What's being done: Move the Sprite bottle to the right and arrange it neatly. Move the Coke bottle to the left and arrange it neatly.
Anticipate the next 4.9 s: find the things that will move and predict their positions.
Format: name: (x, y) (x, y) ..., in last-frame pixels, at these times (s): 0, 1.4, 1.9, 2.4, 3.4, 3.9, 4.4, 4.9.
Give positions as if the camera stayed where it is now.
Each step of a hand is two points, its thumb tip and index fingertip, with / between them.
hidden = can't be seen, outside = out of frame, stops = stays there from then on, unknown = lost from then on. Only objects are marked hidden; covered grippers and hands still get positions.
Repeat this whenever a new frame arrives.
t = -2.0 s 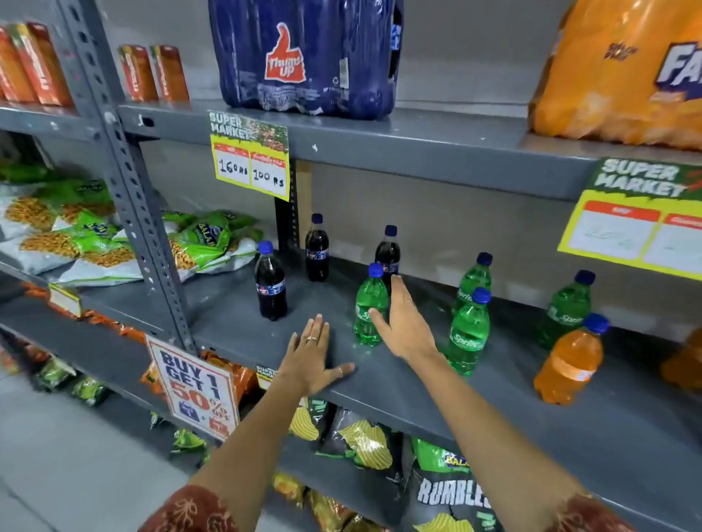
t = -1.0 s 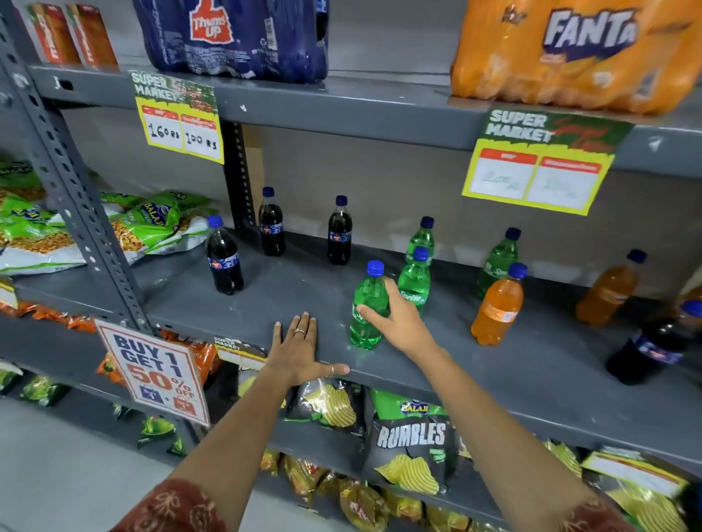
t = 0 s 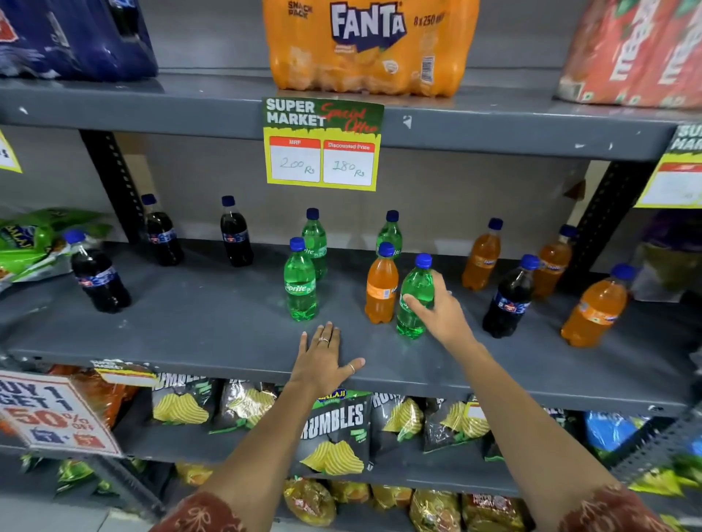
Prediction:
dark cola bottle with blue cap: (510, 298) (514, 285) (449, 317) (322, 314) (212, 272) stops
orange Fanta bottle: (381, 285) (381, 285) (381, 285) (381, 285) (381, 285) (381, 285) (381, 285) (369, 295)
left hand: (361, 356)/(335, 322) (378, 354)/(345, 322) (346, 364)/(321, 328) (256, 359)/(228, 324) (207, 358)/(177, 314) (209, 355)/(181, 317) (260, 353)/(248, 332) (295, 363)/(284, 341)
right hand: (404, 296)/(420, 272) (495, 295)/(532, 275) (426, 316)/(461, 292) (303, 317)/(331, 290) (188, 275)/(220, 253) (212, 269)/(227, 254) (345, 250)/(350, 235) (379, 269)/(381, 256)

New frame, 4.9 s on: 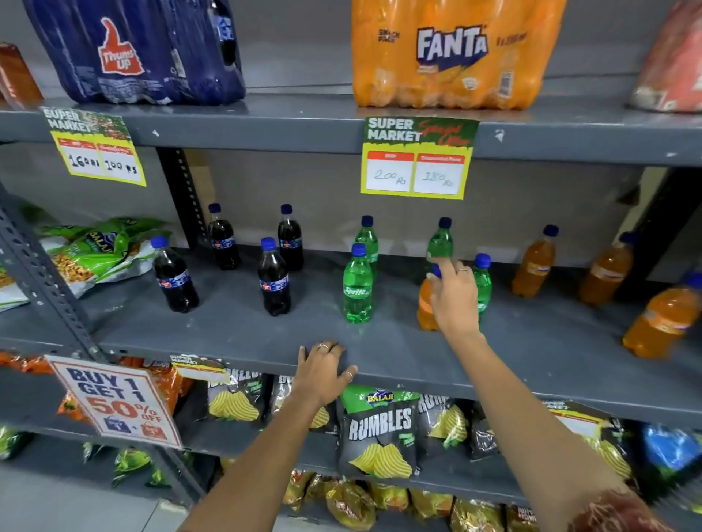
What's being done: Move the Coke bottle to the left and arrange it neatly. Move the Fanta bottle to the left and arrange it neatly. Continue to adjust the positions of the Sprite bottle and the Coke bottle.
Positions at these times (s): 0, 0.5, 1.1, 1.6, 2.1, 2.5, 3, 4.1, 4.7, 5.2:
green Sprite bottle: (482, 285) (482, 285) (482, 285) (482, 285) (452, 301) (439, 294) stops
orange Fanta bottle: (430, 299) (530, 332) (566, 303) (577, 299) (577, 299) (577, 299) (577, 299) (565, 307) (558, 315) (558, 315)
left hand: (357, 363)/(344, 342) (437, 370)/(425, 347) (454, 362)/(437, 334) (447, 364)/(421, 330) (439, 380)/(419, 343) (436, 366)/(425, 341) (469, 368)/(466, 346) (471, 368)/(468, 345) (434, 362)/(412, 329) (422, 362)/(393, 325)
right hand: (442, 274)/(443, 261) (543, 299)/(546, 281) (574, 271)/(582, 258) (495, 304)/(503, 278) (446, 320)/(464, 286) (511, 320)/(519, 309) (537, 331)/(581, 324) (533, 332)/(574, 324) (460, 329)/(476, 322) (429, 316)/(448, 305)

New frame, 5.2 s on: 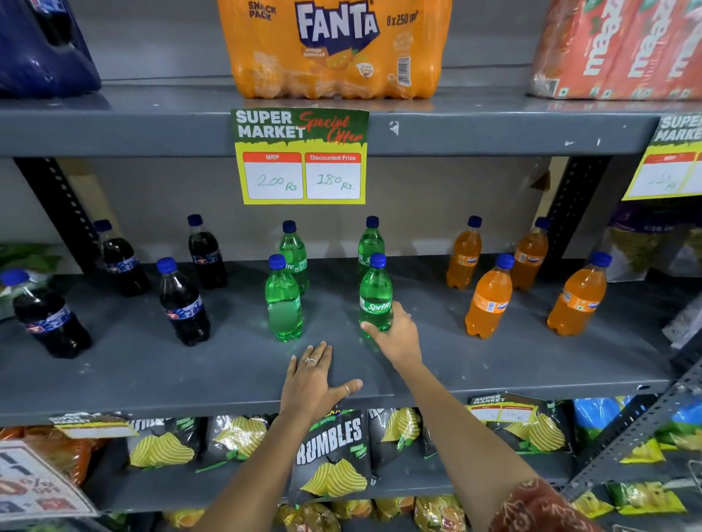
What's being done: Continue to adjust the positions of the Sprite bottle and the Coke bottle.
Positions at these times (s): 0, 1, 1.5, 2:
left hand: (358, 376)/(327, 339) (245, 382)/(210, 353) (191, 391)/(143, 358) (190, 390)/(142, 356)
right hand: (363, 324)/(382, 309) (286, 345)/(281, 347) (190, 357)/(212, 322) (173, 342)/(196, 323)

